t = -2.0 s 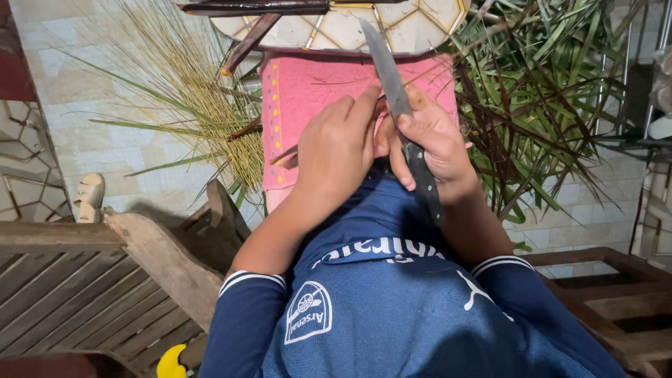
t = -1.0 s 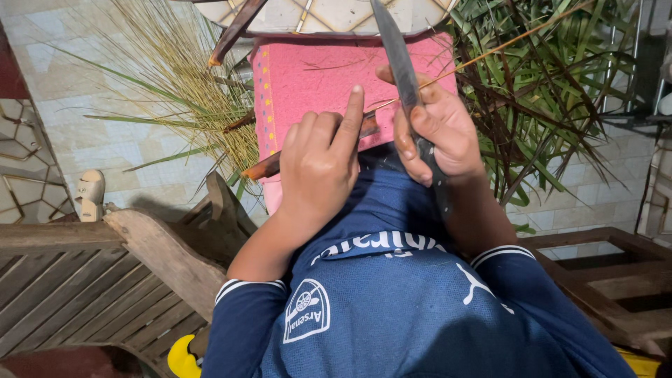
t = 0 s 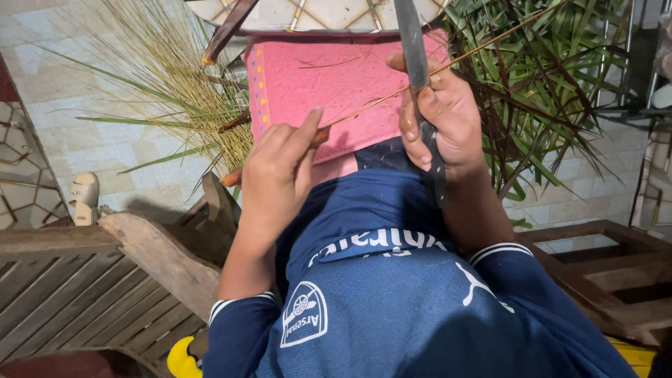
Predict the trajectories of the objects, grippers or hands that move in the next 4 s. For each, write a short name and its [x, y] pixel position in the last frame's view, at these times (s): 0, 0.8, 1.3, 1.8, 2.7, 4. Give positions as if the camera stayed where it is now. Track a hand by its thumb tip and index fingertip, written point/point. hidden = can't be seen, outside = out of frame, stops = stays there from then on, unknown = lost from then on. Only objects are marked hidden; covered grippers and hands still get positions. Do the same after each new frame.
black-handled knife: [421, 94] [385, 106] [390, 101] [394, 98] [392, 93] [389, 91]
thin palm midrib with brown leaf end: [373, 103] [359, 110] [347, 107] [349, 110] [342, 111] [345, 105]
left hand: [316, 142]/[318, 111] [344, 122]/[348, 116] [319, 123]/[321, 120] [319, 127]/[326, 128] [326, 129]/[326, 121] [320, 112]/[329, 119]
right hand: [421, 94]/[392, 60] [386, 103]/[355, 90] [390, 98]/[359, 84] [393, 101]/[363, 76] stops

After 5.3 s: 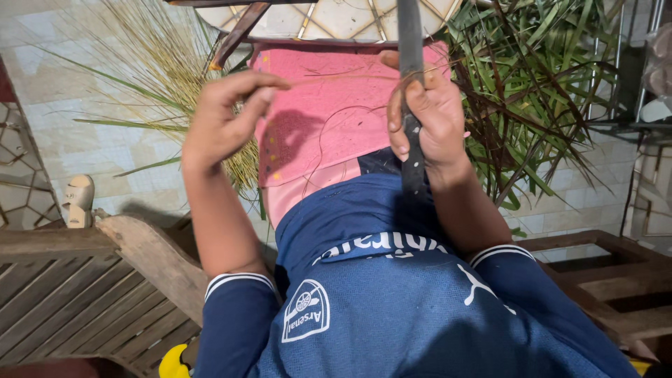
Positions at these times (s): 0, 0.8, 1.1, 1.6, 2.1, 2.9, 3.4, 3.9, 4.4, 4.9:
black-handled knife: [412, 82] [365, 93] [387, 89] [396, 87] [382, 87] [470, 72] [482, 66] [394, 85] [421, 73] [610, 94]
thin palm midrib with brown leaf end: [331, 77] [321, 93] [321, 92] [309, 93] [305, 97] [309, 80] [177, 62] hidden hidden hidden
left hand: [271, 89]/[287, 88] [300, 94]/[298, 108] [273, 97]/[275, 111] [227, 105]/[228, 117] [228, 106]/[217, 133] [192, 102]/[197, 118] [154, 86]/[170, 107] [181, 85]/[193, 107] [182, 86]/[193, 109] [206, 77]/[213, 101]
right hand: [406, 87]/[384, 57] [363, 89]/[347, 99] [384, 88]/[359, 80] [393, 86]/[366, 66] [381, 87]/[356, 66] [472, 61]/[451, 35] [461, 66]/[458, 50] [395, 103]/[387, 91] [414, 92]/[400, 64] [662, 25]/[636, 26]

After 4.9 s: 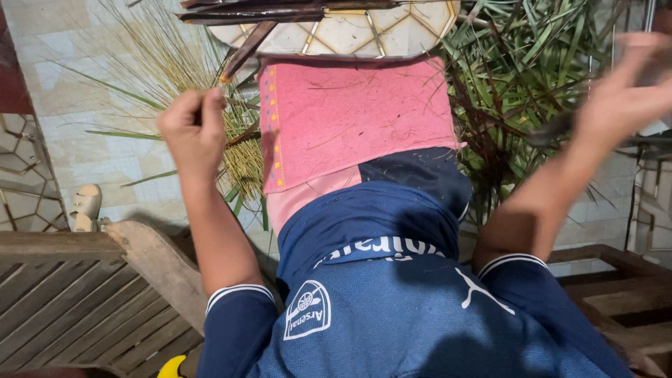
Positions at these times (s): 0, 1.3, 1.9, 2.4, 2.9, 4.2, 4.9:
black-handled knife: [598, 105] [563, 23] [430, 79] [467, 68] [454, 103] [587, 89] [410, 138]
brown palm leaflet with yellow midrib: hidden hidden [384, 57] [418, 72] [397, 47] [457, 71] [427, 94]
left hand: [219, 87]/[224, 109] [182, 81]/[182, 80] [315, 83]/[305, 83] [362, 118]/[364, 103] [373, 98]/[379, 92] [373, 143]/[389, 132] [392, 126]/[399, 127]
right hand: [643, 41]/[620, 42] outside [417, 69]/[407, 63] [478, 39]/[457, 36] [456, 85]/[438, 63] [596, 57]/[592, 69] [410, 144]/[402, 92]

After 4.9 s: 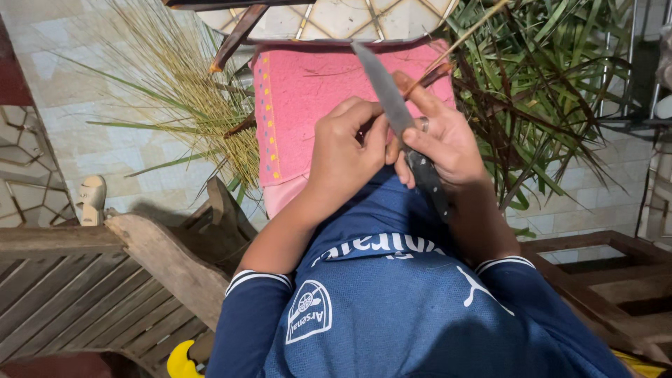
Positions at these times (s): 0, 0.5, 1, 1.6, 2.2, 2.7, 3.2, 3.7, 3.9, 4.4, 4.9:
black-handled knife: [405, 128] [411, 129] [442, 110] [472, 87] [449, 82] [448, 77] [435, 137] [393, 140] [399, 140] [411, 133] [422, 121]
brown palm leaflet with yellow midrib: [422, 80] [428, 86] [425, 95] [424, 99] [364, 88] [381, 74] [404, 74] [419, 86] [422, 90] [420, 95] [411, 102]
dark brown leaf strip: [433, 77] [421, 85] [412, 92] [412, 92] [410, 94] [410, 76] hidden hidden hidden hidden hidden
left hand: [385, 115]/[393, 116] [392, 122]/[396, 123] [376, 143]/[381, 142] [353, 162]/[359, 169] [319, 144]/[325, 142] [336, 131]/[342, 125] [357, 128]/[363, 118] [374, 134]/[381, 130] [379, 135]/[385, 133] [372, 147]/[379, 145] [360, 158]/[365, 157]
right hand: [405, 134]/[397, 78] [412, 134]/[404, 91] [441, 115]/[440, 75] [474, 86]/[484, 50] [441, 90]/[436, 55] [440, 78]/[439, 50] [452, 123]/[439, 81] [389, 149]/[377, 101] [395, 146]/[385, 102] [409, 138]/[406, 98] [421, 123]/[412, 87]

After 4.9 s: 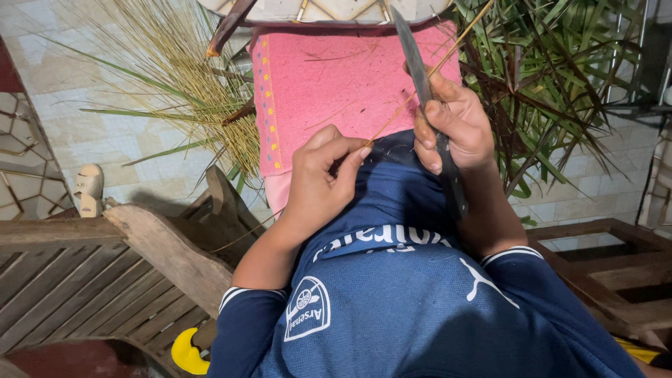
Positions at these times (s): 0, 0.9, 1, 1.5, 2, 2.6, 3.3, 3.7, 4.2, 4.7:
black-handled knife: [430, 107] [521, 76] [576, 51] [478, 79] [444, 83] [464, 76] [472, 56] [496, 41] [527, 30] [536, 19]
brown palm leaflet with yellow midrib: [420, 87] [420, 91] [415, 90] [404, 61] [317, 26] [393, 19] [434, 62] [430, 67] [420, 71] [402, 71]
left hand: [365, 147]/[371, 146] [351, 154]/[358, 151] [343, 151]/[353, 144] [383, 87]/[380, 68] [343, 40]/[353, 31] [390, 49]/[407, 51] [395, 102]/[402, 116] [363, 124]/[369, 134] [324, 140]/[335, 141] [291, 145]/[304, 142]
right hand: [429, 110]/[420, 71] [514, 53]/[490, 53] [569, 17]/[580, 20] [446, 62]/[487, 14] [439, 66]/[447, 35] [463, 99]/[452, 7] [473, 61]/[467, 39] [500, 44]/outside [530, 24]/outside [542, 10]/outside

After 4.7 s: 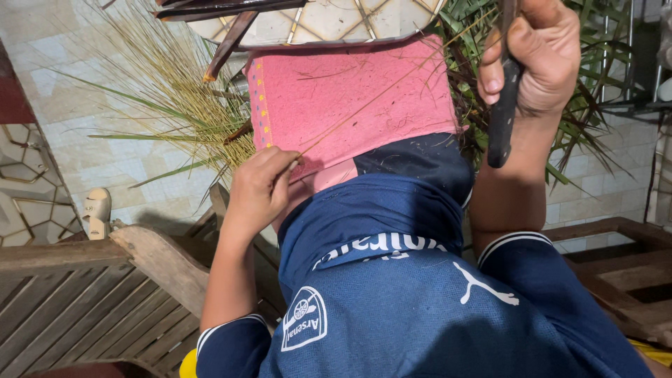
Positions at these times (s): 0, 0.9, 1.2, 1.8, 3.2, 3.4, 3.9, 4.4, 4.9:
black-handled knife: [510, 37] [423, 98] [430, 94] [487, 62] [554, 67] [540, 75] [571, 77] outside [553, 78]
brown palm leaflet with yellow midrib: [388, 90] [376, 108] [373, 111] [340, 112] [191, 85] [199, 89] [203, 113] [165, 121] hidden
left hand: [288, 164]/[300, 161] [351, 127]/[354, 122] [323, 150]/[329, 143] [264, 157]/[266, 153] [171, 109]/[182, 103] [181, 112]/[191, 104] [202, 129]/[207, 125] [156, 129]/[163, 127] [155, 126]/[157, 122]
right hand: [515, 29]/outside [426, 102]/[421, 64] [434, 96]/[422, 54] [489, 62]/[500, 20] [558, 74]/[585, 33] [535, 82]/[570, 47] [578, 65]/[634, 26] outside [578, 55]/[549, 55]

